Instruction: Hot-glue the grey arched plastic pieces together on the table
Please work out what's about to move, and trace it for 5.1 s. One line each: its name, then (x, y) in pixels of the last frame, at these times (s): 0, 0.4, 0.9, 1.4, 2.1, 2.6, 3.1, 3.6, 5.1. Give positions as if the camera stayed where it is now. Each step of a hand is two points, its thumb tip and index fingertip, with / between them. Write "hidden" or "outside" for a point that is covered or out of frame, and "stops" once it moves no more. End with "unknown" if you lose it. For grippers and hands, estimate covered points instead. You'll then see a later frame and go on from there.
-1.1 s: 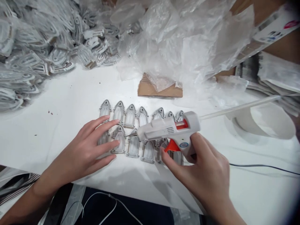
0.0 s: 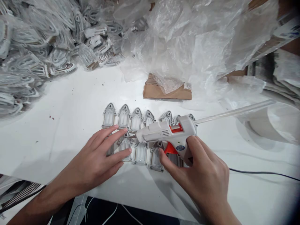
white hot glue gun with red trigger: (170, 133) (169, 133) (167, 134) (167, 137) (168, 136) (168, 135) (173, 137) (170, 141) (174, 135)
left hand: (120, 154)/(129, 150) (119, 155)/(127, 153) (117, 154)/(124, 153) (118, 154)/(124, 154) (117, 154)/(125, 154) (118, 154)/(125, 154) (118, 156)/(121, 155) (118, 156)/(118, 149) (116, 155)/(118, 149)
right hand: (165, 145)/(189, 160) (165, 146)/(187, 160) (165, 146)/(183, 159) (169, 148)/(181, 161) (161, 147)/(182, 159) (162, 145)/(183, 158) (165, 148)/(194, 164) (167, 153)/(192, 168) (168, 148)/(192, 162)

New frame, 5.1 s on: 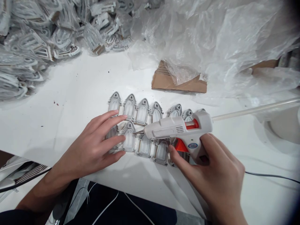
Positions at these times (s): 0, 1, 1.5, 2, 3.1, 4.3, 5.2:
white hot glue gun with red trigger: (184, 130) (173, 136) (173, 136) (173, 136) (178, 138) (165, 126) (169, 127)
grey arched plastic piece: (112, 133) (112, 133) (112, 133) (112, 133) (112, 133) (110, 134) (119, 137)
left hand: (121, 145)/(122, 140) (121, 145)/(122, 140) (121, 146)/(122, 140) (121, 145)/(122, 139) (123, 147)/(123, 140) (106, 144)/(111, 137) (111, 146)/(116, 140)
right hand: (176, 143)/(204, 159) (172, 149)/(193, 161) (173, 149)/(194, 161) (167, 148)/(194, 161) (172, 152)/(199, 165) (157, 137)/(176, 159) (160, 139)/(183, 162)

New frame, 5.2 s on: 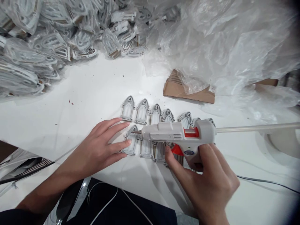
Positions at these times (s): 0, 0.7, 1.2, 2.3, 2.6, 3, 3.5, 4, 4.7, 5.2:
white hot glue gun with red trigger: (183, 135) (184, 137) (184, 137) (182, 135) (182, 135) (187, 138) (176, 142) stops
right hand: (172, 145)/(198, 170) (176, 147)/(200, 170) (174, 147)/(198, 168) (170, 146)/(196, 168) (171, 147)/(196, 167) (174, 149)/(203, 172) (173, 153)/(195, 172) (174, 155)/(193, 171) (174, 154)/(194, 171) (168, 153)/(195, 171)

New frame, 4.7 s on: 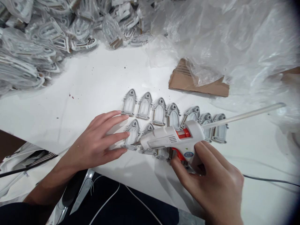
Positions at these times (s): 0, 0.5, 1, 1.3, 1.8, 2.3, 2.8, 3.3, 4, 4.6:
white hot glue gun with red trigger: (178, 138) (181, 138) (181, 140) (206, 138) outside outside outside outside outside outside
grey arched plastic piece: (133, 134) (133, 134) (132, 134) (131, 141) stops
left hand: (123, 144)/(127, 135) (123, 144)/(127, 136) (124, 143)/(128, 136) (123, 144)/(130, 136) (189, 162)/(205, 149) (216, 167)/(233, 156) (213, 169)/(236, 154) (222, 171)/(236, 154) (233, 176)/(234, 155) (227, 174)/(234, 156)
right hand: (179, 151)/(202, 170) (172, 150)/(202, 171) (179, 152)/(204, 171) (194, 153)/(225, 175) outside outside outside (291, 156)/outside (288, 155)/outside (293, 155)/outside

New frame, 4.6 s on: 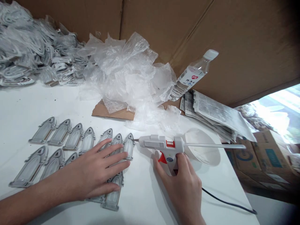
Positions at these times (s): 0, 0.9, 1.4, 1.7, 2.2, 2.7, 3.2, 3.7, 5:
left hand: (121, 184)/(130, 164) (120, 179)/(131, 160) (119, 176)/(126, 161) stops
right hand: (161, 154)/(171, 161) (163, 156)/(177, 165) (163, 157)/(178, 168) (164, 161)/(176, 168) (166, 165)/(173, 170) (166, 165)/(174, 172) (167, 165)/(175, 171) (165, 164)/(174, 170) (165, 165)/(175, 166)

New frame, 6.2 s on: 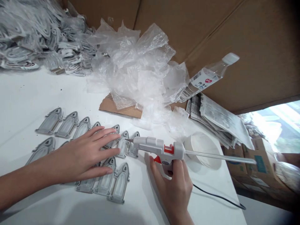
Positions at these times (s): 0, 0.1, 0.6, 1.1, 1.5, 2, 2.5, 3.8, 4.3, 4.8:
left hand: (110, 166)/(120, 153) (110, 168)/(120, 153) (110, 168)/(117, 153) (110, 167)/(118, 153) (110, 166)/(117, 154) (109, 166)/(118, 154) (109, 166)/(117, 154) (109, 167)/(117, 154) (109, 166)/(117, 153) (106, 165)/(115, 149)
right hand: (155, 157)/(164, 154) (154, 156)/(164, 151) (155, 156)/(167, 147) (155, 155)/(165, 149) (153, 154)/(167, 147) (158, 155)/(168, 154) (156, 159)/(167, 170) (154, 161)/(170, 176) (155, 163)/(171, 177) (156, 160)/(172, 174)

